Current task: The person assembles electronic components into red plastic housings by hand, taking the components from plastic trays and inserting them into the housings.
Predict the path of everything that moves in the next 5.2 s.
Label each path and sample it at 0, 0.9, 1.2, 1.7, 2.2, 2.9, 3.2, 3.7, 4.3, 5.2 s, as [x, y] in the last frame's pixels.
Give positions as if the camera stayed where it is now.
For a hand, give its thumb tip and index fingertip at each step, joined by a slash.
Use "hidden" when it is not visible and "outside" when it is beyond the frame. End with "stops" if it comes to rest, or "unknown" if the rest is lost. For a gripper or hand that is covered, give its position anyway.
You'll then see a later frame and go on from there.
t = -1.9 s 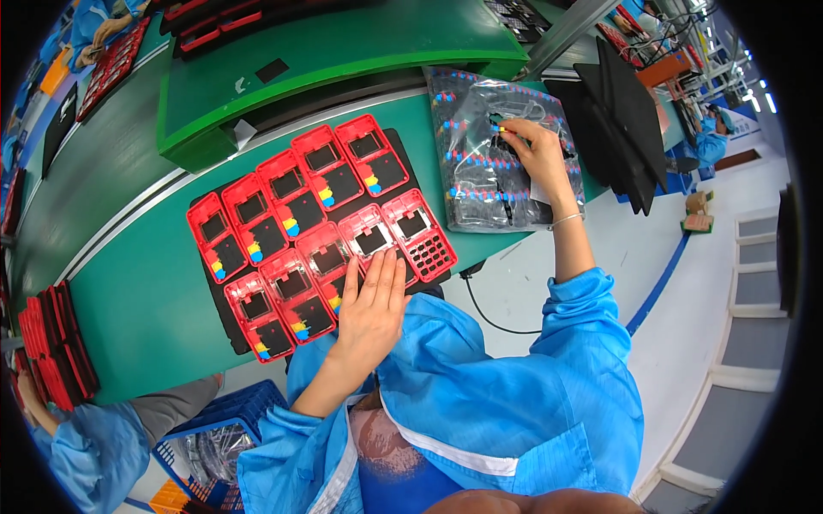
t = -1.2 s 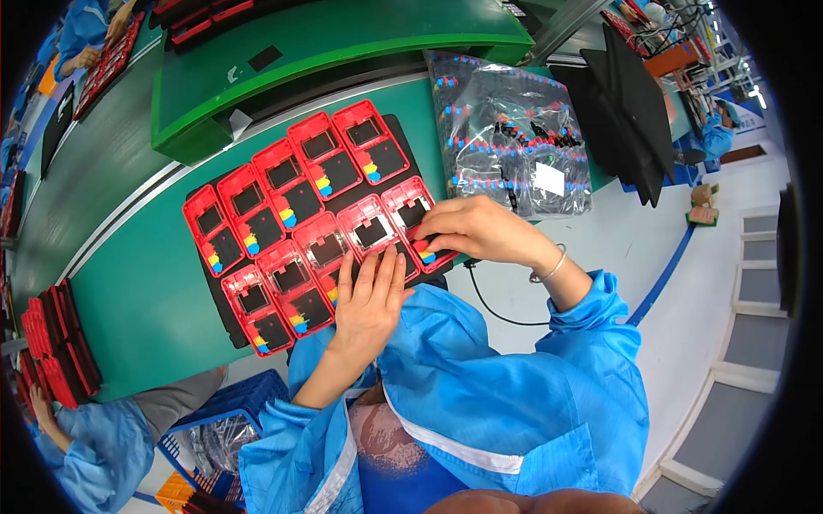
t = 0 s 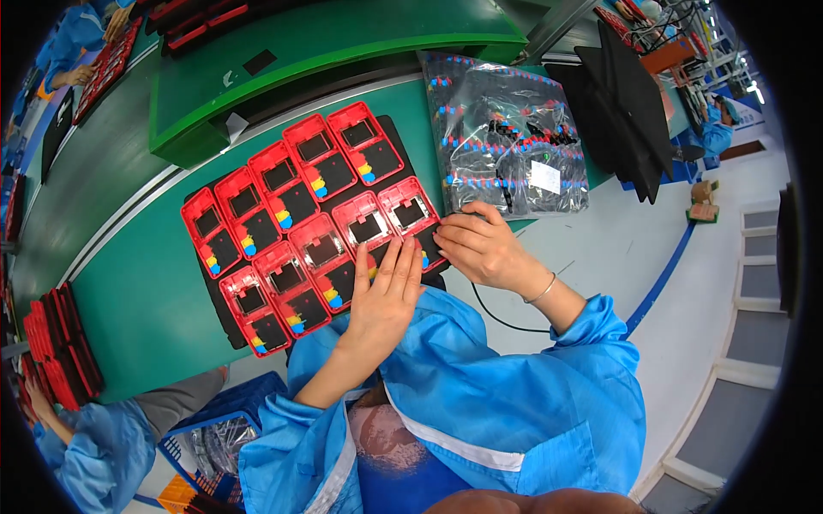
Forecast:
left hand: [421, 289]/[418, 250] [391, 200]/[375, 159] [391, 199]/[370, 156] [345, 207]/[331, 168] [347, 206]/[335, 168] [347, 210]/[327, 171] [344, 205]/[331, 170] [346, 215]/[331, 174] [381, 309]/[377, 274] [320, 278]/[301, 239]
right hand: [448, 252]/[442, 241] [404, 183]/[395, 161] [394, 178]/[387, 157] [381, 175]/[367, 158] [375, 172]/[363, 157] [360, 176]/[348, 165] [361, 178]/[346, 162] [364, 190]/[347, 167] [404, 269]/[389, 252] [329, 221]/[319, 207]

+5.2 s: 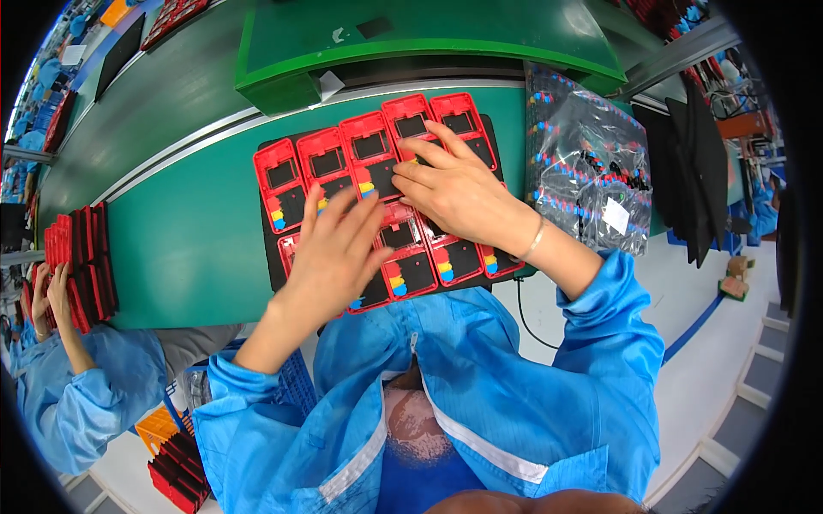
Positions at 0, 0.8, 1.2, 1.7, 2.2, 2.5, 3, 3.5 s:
left hand: [386, 258]/[378, 214] [325, 237]/[321, 202] [332, 250]/[325, 206] [328, 319]/[333, 295] [330, 317]/[335, 289] [339, 315]/[338, 286] [351, 314]/[341, 282] [302, 239]/[285, 203]
right hand: [411, 203]/[405, 186] [373, 200]/[366, 191] [370, 215]/[353, 206] [385, 310]/[359, 293] [378, 314]/[358, 287] [372, 308]/[354, 285] [383, 319]/[360, 287] [320, 232]/[309, 200]

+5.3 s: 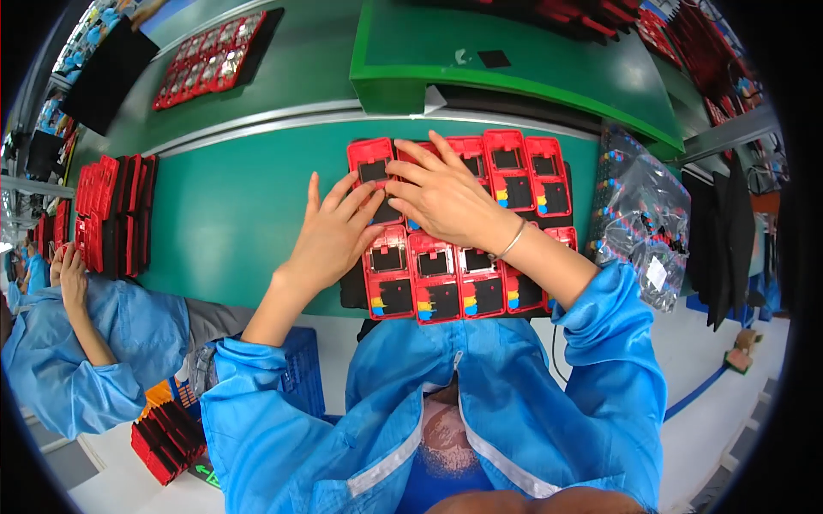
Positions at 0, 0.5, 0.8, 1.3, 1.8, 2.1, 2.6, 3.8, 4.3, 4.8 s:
black keypad with colored keys: [563, 292] [563, 292] [563, 292] [617, 318] [649, 228] [645, 204] [619, 124] [608, 78] stops
black tray of red housings with keypads: [460, 229] [468, 224] [466, 225] [491, 199] [523, 104] [526, 85] [521, 47] [521, 24] stops
black tray of empty red housings: hidden hidden hidden hidden hidden hidden hidden [285, 203] [432, 214] [433, 208]
red plastic housing: hidden hidden hidden hidden hidden hidden hidden [219, 254] [385, 279] [393, 246]
left hand: [376, 229]/[380, 192] [381, 269]/[342, 221] [380, 274]/[337, 219] [347, 256]/[318, 175] [383, 116]/[355, 57] [397, 88]/[369, 38] [425, 46]/[395, 20] [187, 201]/[195, 210] [349, 285]/[313, 236] [423, 306]/[426, 253]
right hand: [399, 211]/[396, 189] [521, 193]/[534, 151] [551, 227]/[570, 191] [606, 203]/[608, 150] [635, 118]/[623, 90] [632, 103]/[620, 81] [602, 55]/[595, 52] [403, 226]/[399, 194] [539, 253]/[559, 211] [474, 303]/[472, 262]

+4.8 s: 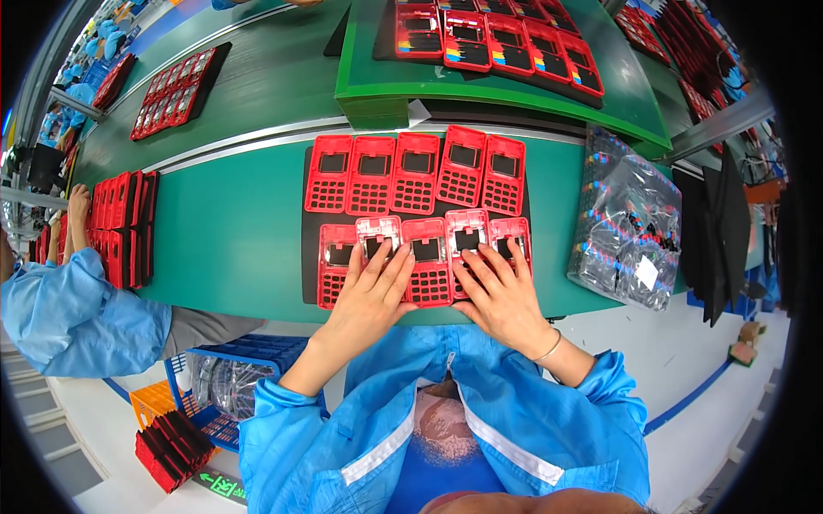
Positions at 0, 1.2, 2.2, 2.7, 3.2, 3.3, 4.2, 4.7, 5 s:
bunch of black keypads: hidden [630, 213] [630, 213] [627, 209] [621, 205] [619, 204] [465, 265] [378, 264] [386, 270]
left hand: [411, 312]/[411, 260] [418, 318]/[432, 285] [416, 312]/[437, 285] [421, 312]/[447, 287] [420, 315]/[453, 291] [422, 316]/[455, 291] [461, 267]/[449, 201] [355, 260]/[364, 236] [380, 284]/[356, 249]
right hand: [461, 308]/[456, 267] [639, 212]/[641, 205] [643, 225]/[633, 192] [632, 230]/[623, 185] [618, 215]/[619, 181] [617, 214]/[619, 180] [478, 292]/[451, 233] [406, 289]/[403, 210] [395, 290]/[380, 231]

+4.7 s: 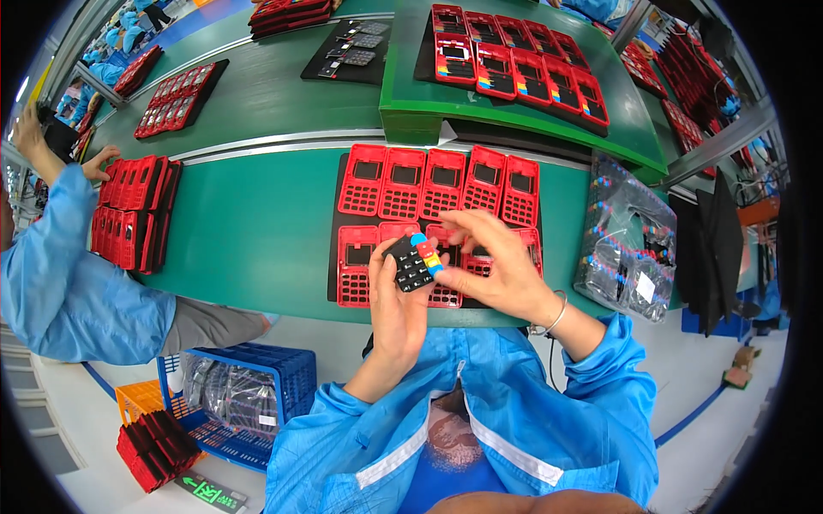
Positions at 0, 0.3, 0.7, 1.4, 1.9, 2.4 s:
bunch of black keypads: [413, 262] [418, 269] [414, 289] [364, 291] [347, 281] [329, 285]
black keypad with colored keys: hidden hidden hidden hidden [378, 261] [365, 198]
left hand: [391, 258]/[400, 237] [414, 280]/[392, 247] [409, 294]/[400, 258] [378, 297]/[349, 269] [354, 290]/[324, 266] [329, 293]/[308, 268]
right hand: [439, 285]/[442, 213] [427, 287]/[415, 233] [429, 300]/[405, 248] [398, 287]/[376, 270] [386, 259]/[370, 240] [368, 193]/[352, 172]

